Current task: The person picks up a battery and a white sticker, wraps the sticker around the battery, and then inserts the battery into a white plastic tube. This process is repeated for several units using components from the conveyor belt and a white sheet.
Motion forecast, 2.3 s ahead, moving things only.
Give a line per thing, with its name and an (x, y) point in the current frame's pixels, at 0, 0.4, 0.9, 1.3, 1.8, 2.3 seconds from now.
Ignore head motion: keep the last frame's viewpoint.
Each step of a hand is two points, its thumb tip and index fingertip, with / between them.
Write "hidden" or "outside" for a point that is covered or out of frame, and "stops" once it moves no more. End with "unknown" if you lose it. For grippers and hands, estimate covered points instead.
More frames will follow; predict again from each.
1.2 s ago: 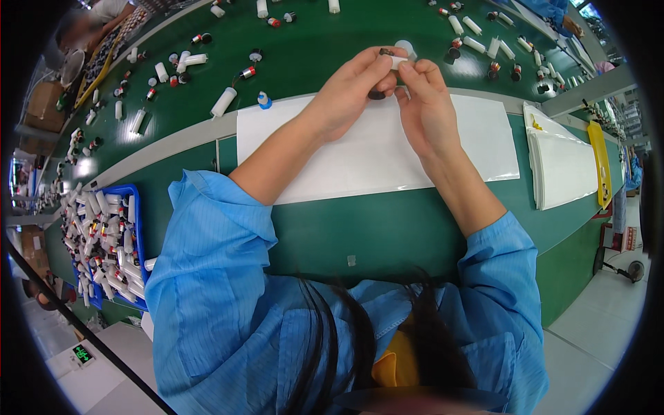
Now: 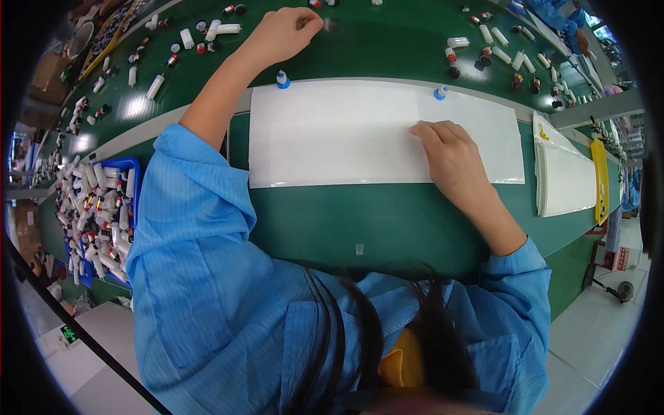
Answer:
white tube with wired battery and black cap: (311, 22) (305, 39) (382, 46) (407, 47) (427, 53) (421, 45)
small white sticker: hidden hidden (410, 65) (423, 50) (418, 54) (423, 50)
left hand: (312, 31)/(309, 25) (291, 45)/(287, 37) (373, 38)/(388, 44) (391, 41)/(413, 45) (412, 49)/(432, 53) (421, 28)/(432, 81)
right hand: (430, 143)/(418, 126) (438, 143)/(430, 134) (425, 64)/(434, 59) (439, 54)/(447, 57) (426, 58)/(428, 59) (431, 50)/(422, 29)

